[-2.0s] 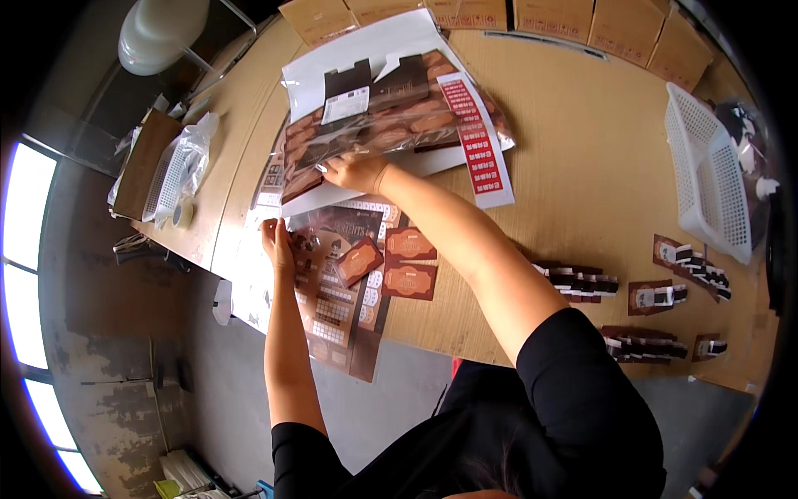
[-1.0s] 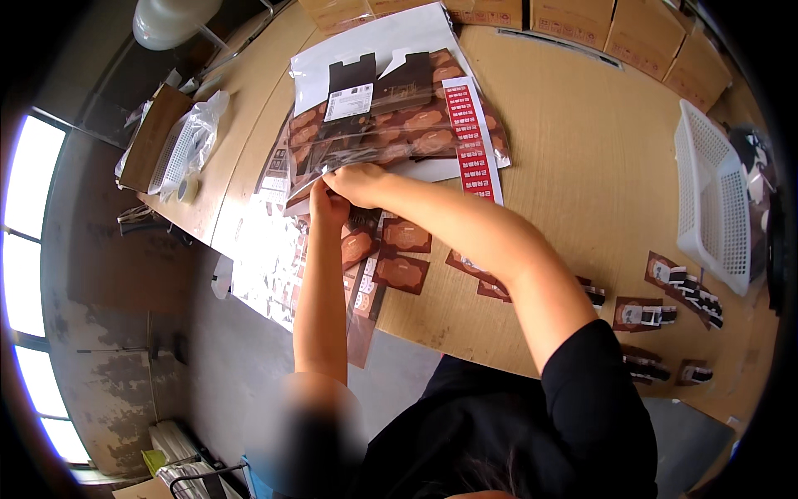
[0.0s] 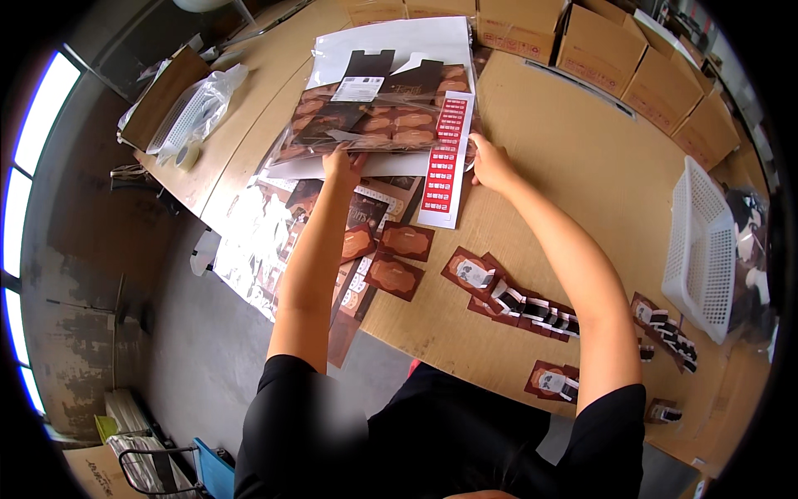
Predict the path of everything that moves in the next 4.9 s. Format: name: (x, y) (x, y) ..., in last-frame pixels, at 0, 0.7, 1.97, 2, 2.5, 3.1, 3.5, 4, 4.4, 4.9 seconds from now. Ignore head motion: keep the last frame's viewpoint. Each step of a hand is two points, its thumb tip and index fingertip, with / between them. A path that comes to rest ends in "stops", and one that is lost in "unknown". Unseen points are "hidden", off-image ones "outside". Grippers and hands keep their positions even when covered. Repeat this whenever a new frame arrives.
clear plastic sleeve with white sheet and dark box blanks: (384, 94) (378, 99) (380, 99) (377, 99) (382, 100) (351, 115) (368, 107) (360, 106) (367, 114) (362, 111)
red and white sticker strip: (445, 157) (435, 155) (447, 153) (445, 154) (438, 156) (430, 158) (460, 151) (469, 148) (463, 150) (475, 152)
large perforated sheet of brown cards: (380, 124) (378, 124) (378, 126) (376, 126) (379, 127) (357, 139) (376, 129) (372, 131) (377, 140) (373, 138)
left hand: (350, 142)/(344, 141) (318, 141)/(322, 143) (298, 149)/(301, 148) (296, 149)/(298, 148) (290, 147)/(284, 143) (278, 170)/(279, 163) (301, 177)/(308, 170) (304, 171)/(311, 167) (296, 186)/(307, 178) (320, 195)/(327, 192)
right hand: (480, 151)/(474, 139) (420, 153)/(412, 136) stops

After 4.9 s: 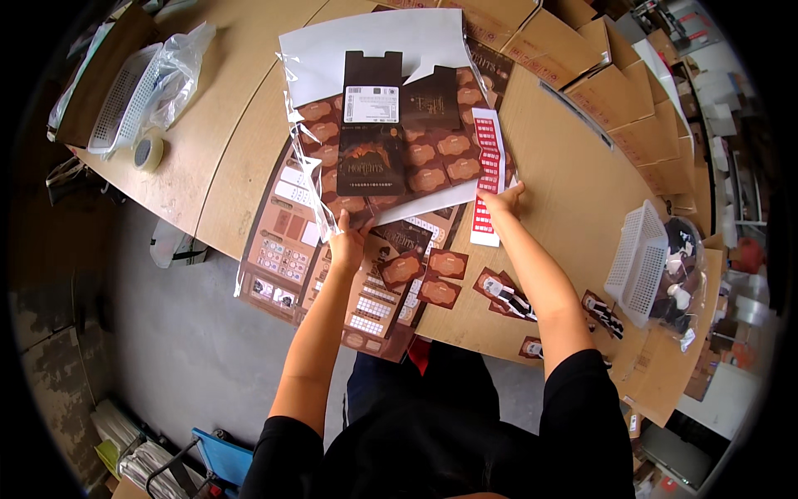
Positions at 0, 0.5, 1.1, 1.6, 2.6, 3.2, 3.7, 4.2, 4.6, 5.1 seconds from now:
clear plastic sleeve with white sheet and dark box blanks: (387, 119) (383, 117) (385, 113) (377, 101) (379, 115) (354, 124) (353, 118) (366, 112) (366, 116) (343, 140)
red and white sticker strip: (489, 176) (531, 251) (561, 208) (555, 203) stops
large perforated sheet of brown cards: (399, 152) (401, 148) (401, 154) (395, 142) (395, 153) (379, 158) (385, 160) (401, 146) (405, 146) (430, 167)
left hand: (346, 211)/(349, 205) (339, 214)/(347, 209) (334, 220)/(343, 218) (336, 197)/(348, 193) (296, 56)/(303, 60) (251, 78)/(261, 79) (245, 72)/(233, 71) (317, 32)/(303, 18) (313, 32)/(297, 36) (274, 38)/(267, 47)
right hand: (481, 194)/(517, 187) (567, 280)/(557, 253) (569, 233)/(574, 220) (412, 183)/(409, 186) (395, 196)/(391, 190) (368, 198)/(372, 193) (383, 209)/(386, 207) (463, 158)/(471, 164) (474, 131)/(472, 143) (502, 170)/(499, 169)

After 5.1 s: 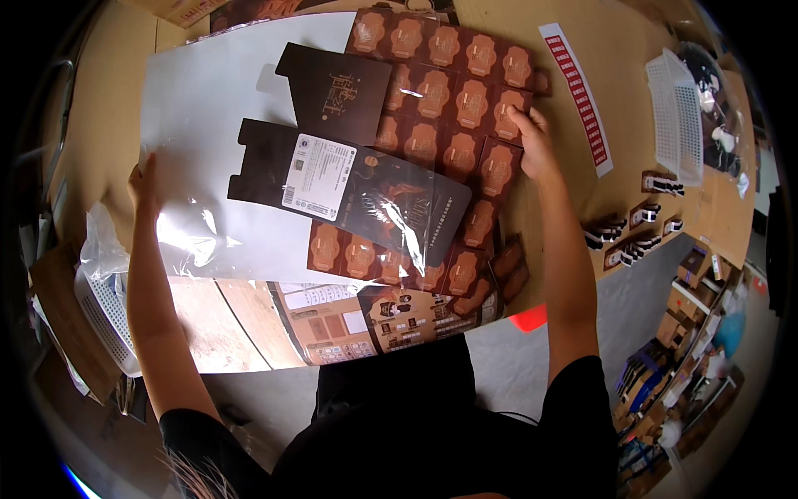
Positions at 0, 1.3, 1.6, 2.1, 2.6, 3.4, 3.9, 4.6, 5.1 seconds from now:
clear plastic sleeve with white sheet and dark box blanks: (305, 156) (181, 175) (191, 208) stops
large perforated sheet of brown cards: (428, 150) (398, 229) (368, 250) (365, 247) (379, 267) (384, 258) (384, 266) (389, 262) (390, 260)
left hand: (149, 152)/(153, 163) (256, 238)/(258, 219) (297, 284)/(276, 265) (317, 320)/(299, 321) (317, 331)/(304, 326) (354, 299)/(330, 288) (415, 294)/(369, 271) (410, 294)/(371, 270) (364, 293)/(324, 287)
right hand: (514, 106)/(509, 105) (476, 223)/(467, 226) (443, 266)/(435, 267) (491, 214)/(503, 198) (488, 218)/(492, 204) (484, 206)/(485, 191) (499, 223)/(505, 214) (511, 221)/(504, 217) (502, 238)/(495, 219)

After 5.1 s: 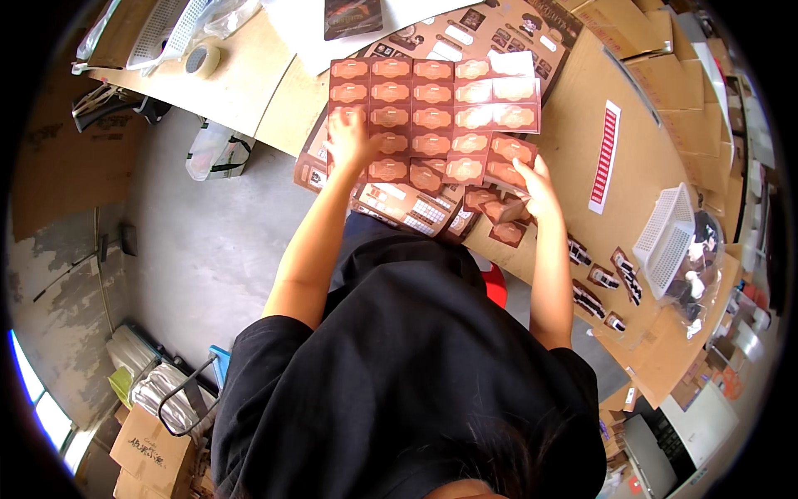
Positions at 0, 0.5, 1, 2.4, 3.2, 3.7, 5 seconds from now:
left hand: (382, 140)/(360, 113) (354, 122)/(347, 127) (360, 116)/(363, 110) (337, 107)/(329, 96) (420, 38)/(435, 8) (439, 62)/(437, 48) (456, 117)/(460, 90)
right hand: (515, 158)/(516, 149) (498, 162)/(498, 154) (517, 178)/(509, 177) (520, 146)/(525, 137) (509, 131)/(521, 102) (520, 133)/(525, 128) (548, 181)/(533, 167)

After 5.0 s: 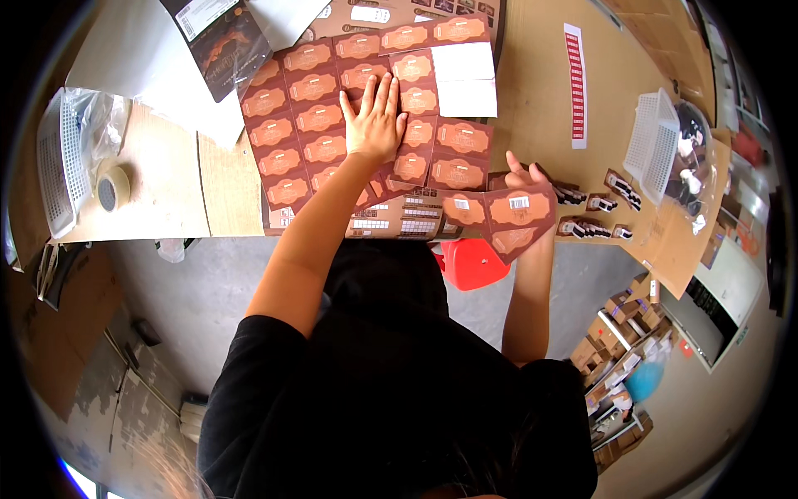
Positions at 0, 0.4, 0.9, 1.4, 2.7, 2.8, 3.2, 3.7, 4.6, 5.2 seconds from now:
brown card with orange emblem: hidden hidden hidden hidden (521, 209) (521, 209) (505, 187) (511, 197) hidden hidden
small bunch of brown cards: (505, 215) (486, 205) (409, 210) (383, 217) (430, 252) (421, 255) (398, 243) (406, 247) (471, 256) (467, 286)
left hand: (404, 113)/(396, 80) (418, 125)/(406, 91) (394, 200)/(388, 207) (372, 209)/(353, 202) (439, 235)/(447, 229) (432, 237)/(442, 237) (402, 223)/(420, 227) (410, 253)/(419, 228) (480, 260)/(498, 241) (461, 301)/(485, 292)
right hand: (531, 170)/(511, 156) (515, 165)/(500, 156) (479, 165)/(434, 162) (517, 190)/(491, 165) (441, 230)/(464, 216) (453, 225)/(466, 209) (485, 209)/(489, 176) (487, 219)/(495, 183) (518, 227)/(506, 220) (549, 210)/(563, 188)

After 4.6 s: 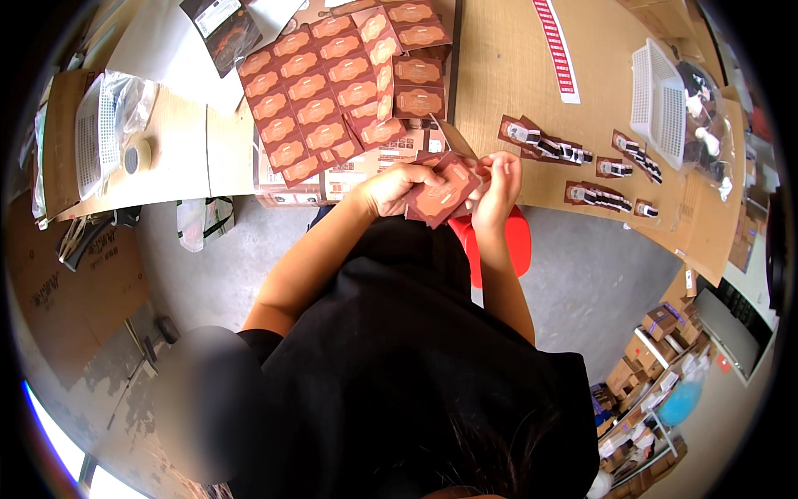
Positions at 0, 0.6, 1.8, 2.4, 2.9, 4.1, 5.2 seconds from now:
small bunch of brown cards: (441, 190) (433, 217) (340, 162) (369, 110) (364, 114) (339, 134) (365, 146)
short section of joined brown cards: (419, 86) (419, 86) (429, 88) (442, 109) (412, 129) (356, 187) hidden
left hand: (444, 183)/(470, 171) (425, 231)/(460, 228) (346, 140)/(350, 130) (370, 90)/(384, 76) (327, 80)/(377, 71) (304, 117)/(330, 112) (367, 137)/(364, 112)
right hand: (493, 156)/(481, 155) (521, 130)/(538, 113) (435, 72)/(435, 75) (457, 96)/(466, 96) (434, 100)/(426, 106) (365, 172)/(371, 170) (397, 141)/(411, 133)

